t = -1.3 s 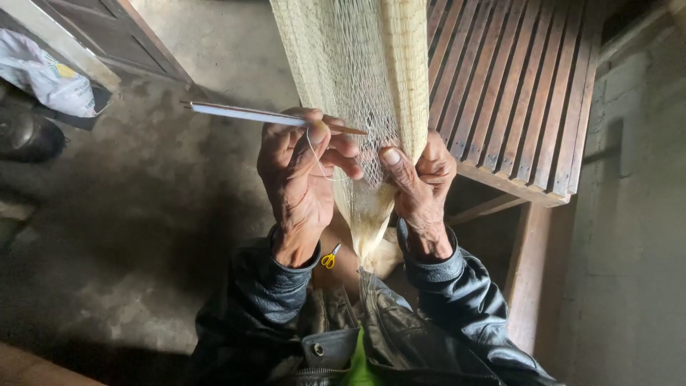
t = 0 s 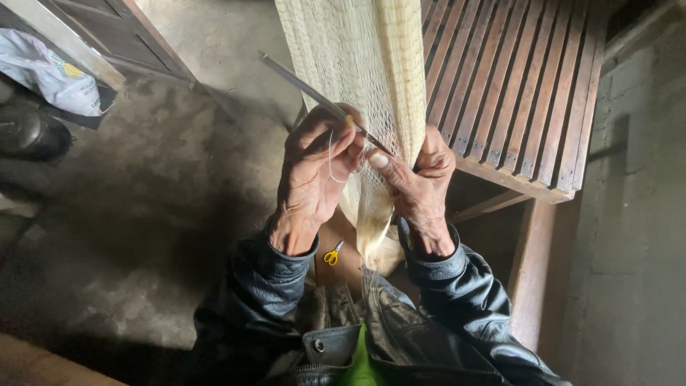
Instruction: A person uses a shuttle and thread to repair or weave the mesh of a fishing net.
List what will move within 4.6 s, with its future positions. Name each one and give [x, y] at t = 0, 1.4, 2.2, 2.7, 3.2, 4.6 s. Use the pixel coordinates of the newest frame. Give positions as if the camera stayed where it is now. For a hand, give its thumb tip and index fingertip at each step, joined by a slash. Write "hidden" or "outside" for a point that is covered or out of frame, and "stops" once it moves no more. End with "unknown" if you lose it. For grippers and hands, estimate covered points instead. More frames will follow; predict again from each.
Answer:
wooden netting shuttle wound with white thread: [327, 104] [338, 79] [331, 89] [323, 95] [335, 94] [355, 117]
cream mesh fishing net: [367, 102] [383, 110] [381, 113] [381, 112] [382, 108] [365, 106]
left hand: [351, 123]/[353, 118] [355, 120]/[366, 105] [358, 133]/[361, 127] [358, 150]/[362, 138] [322, 108]/[329, 89] [360, 190]/[342, 156]
right hand: [374, 162]/[390, 136] [392, 168]/[401, 147] [386, 166]/[403, 142] [384, 166]/[403, 150] [380, 173]/[395, 149] [364, 164]/[377, 157]

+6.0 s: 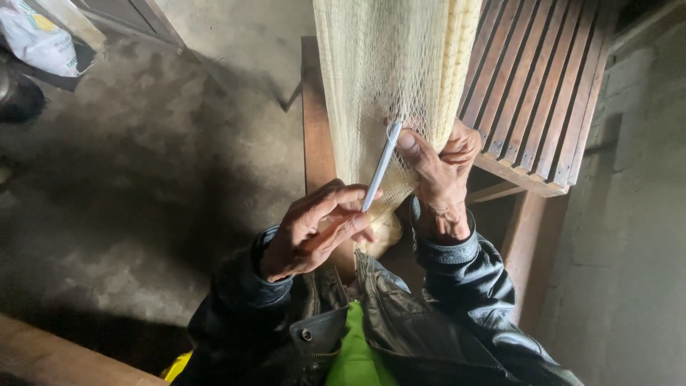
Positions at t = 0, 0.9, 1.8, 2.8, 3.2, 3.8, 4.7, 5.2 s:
wooden netting shuttle wound with white thread: [382, 166] [354, 180] [366, 178] [364, 202] [345, 194] [267, 116] [305, 129] [226, 164]
left hand: [367, 223]/[382, 190] [342, 204]/[357, 199] [349, 209]/[359, 185] [344, 231]/[359, 205] [346, 193]/[360, 174] [343, 164]/[350, 144] [343, 124]/[336, 110] [266, 145]/[258, 138]
right hand: [397, 141]/[406, 133] [385, 137]/[401, 122] [380, 144]/[395, 131] [374, 135]/[391, 121] [381, 127]/[396, 118] [388, 128]/[396, 110] [413, 122]/[409, 110] [479, 94]/[474, 95]

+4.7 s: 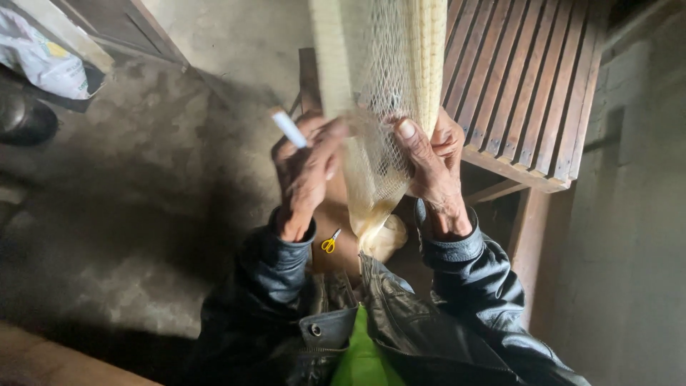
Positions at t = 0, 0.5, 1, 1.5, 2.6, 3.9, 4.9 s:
wooden netting shuttle wound with white thread: [298, 137] [224, 174] [256, 166] [277, 152] [319, 187] [271, 148] [268, 157]
cream mesh fishing net: [382, 96] [369, 95] [387, 88] [397, 88] [395, 80] [399, 81] [401, 81]
left hand: [335, 131]/[327, 118] [262, 154]/[253, 148] [300, 149]/[293, 139] [308, 133]/[315, 118] [332, 182]/[372, 174] [319, 122]/[314, 115] [319, 134]/[314, 130]
right hand: [398, 125]/[395, 113] [462, 95]/[457, 96] [477, 108]/[484, 84] [472, 118]/[475, 86] [435, 104]/[449, 88] [451, 114]/[464, 94] [454, 117]/[482, 78]

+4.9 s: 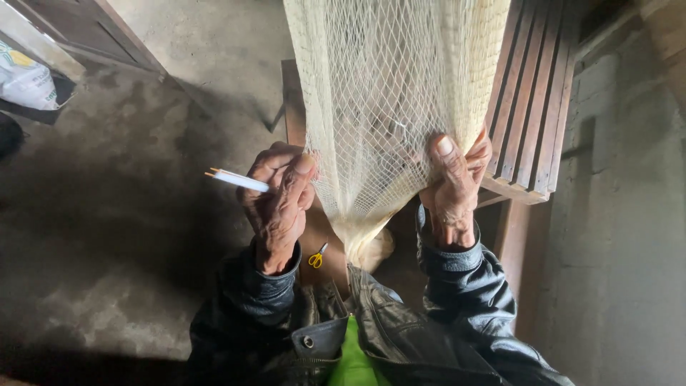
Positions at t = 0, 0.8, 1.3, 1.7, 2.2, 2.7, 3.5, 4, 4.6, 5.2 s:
wooden netting shuttle wound with white thread: [253, 184] [251, 187] [251, 185] [244, 185] [254, 183] [262, 188] [296, 214] [276, 196] [267, 178] [279, 188]
cream mesh fishing net: [388, 105] [389, 105] [392, 107] [391, 107] [396, 107] [392, 110] [386, 109] [383, 109] [375, 114] [377, 111]
left hand: [306, 159]/[300, 155] [305, 159]/[300, 156] [306, 156]/[301, 154] [300, 155]/[293, 149] [306, 155]/[303, 150] [311, 161]/[307, 157] [313, 210]/[334, 208] [301, 181]/[326, 189] [308, 155]/[312, 145] [326, 162]/[321, 165]
right hand: [440, 139]/[467, 101] [411, 140]/[454, 102] [407, 137]/[454, 95] [423, 134]/[460, 97] [426, 142]/[451, 101] [417, 139]/[442, 95] [410, 141]/[429, 94] [410, 142]/[424, 93] [407, 148]/[415, 96] [406, 142]/[417, 101]

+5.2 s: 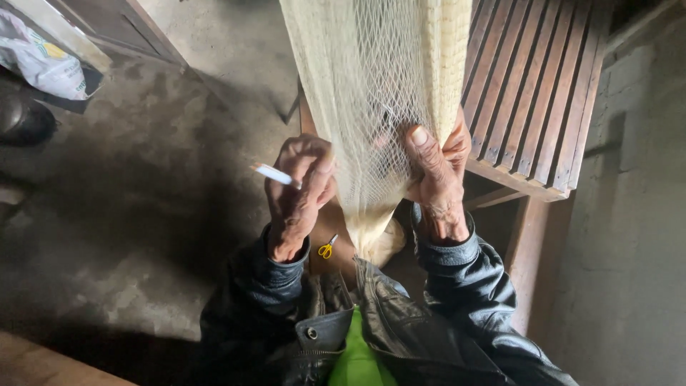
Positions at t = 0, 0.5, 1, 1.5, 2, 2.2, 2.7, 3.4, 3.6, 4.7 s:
wooden netting shuttle wound with white thread: [283, 178] [258, 193] [262, 187] stops
left hand: [330, 152]/[326, 156] [305, 164]/[303, 174] [308, 163]/[306, 171] [311, 165]/[308, 176] [313, 167]/[309, 172] [312, 168]/[308, 171] [311, 164]/[310, 177] [315, 164]/[316, 175] [312, 163]/[314, 174] [308, 164]/[310, 167]
right hand: [408, 133]/[422, 92] [385, 151]/[410, 89] [406, 135]/[415, 110] [398, 130]/[411, 116] [398, 130]/[407, 113] [404, 133]/[409, 106] [398, 152]/[404, 119] [394, 137]/[404, 108] [396, 136]/[405, 109] [394, 140]/[397, 121]

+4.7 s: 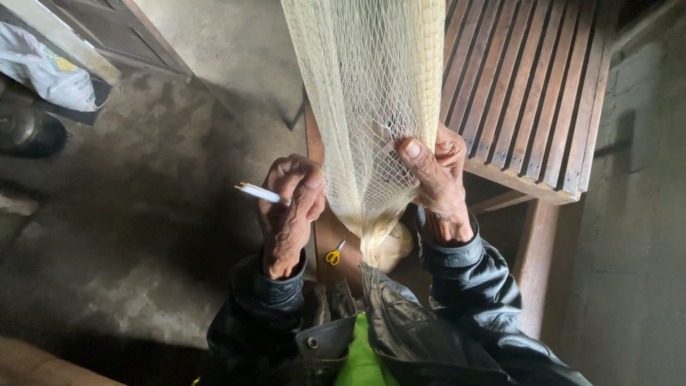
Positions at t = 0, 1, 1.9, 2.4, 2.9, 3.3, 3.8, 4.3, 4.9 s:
wooden netting shuttle wound with white thread: [270, 196] [258, 200] [255, 180] [247, 179] [248, 173] [259, 173] [261, 178] [236, 221] [155, 249]
left hand: [313, 171]/[316, 174] [300, 165]/[302, 165] [306, 153]/[292, 150] [300, 150]/[287, 150] [301, 148]/[293, 148] [310, 151]/[304, 147] [266, 166]/[300, 152] [224, 226]/[300, 191] [88, 242]/[195, 200]
right hand: [399, 146]/[402, 126] [400, 141]/[403, 126] [419, 136]/[418, 122] [433, 130]/[432, 119] [409, 144]/[422, 113] [403, 141]/[413, 129] [405, 147]/[394, 131] [376, 152]/[388, 138] [394, 153]/[386, 132]

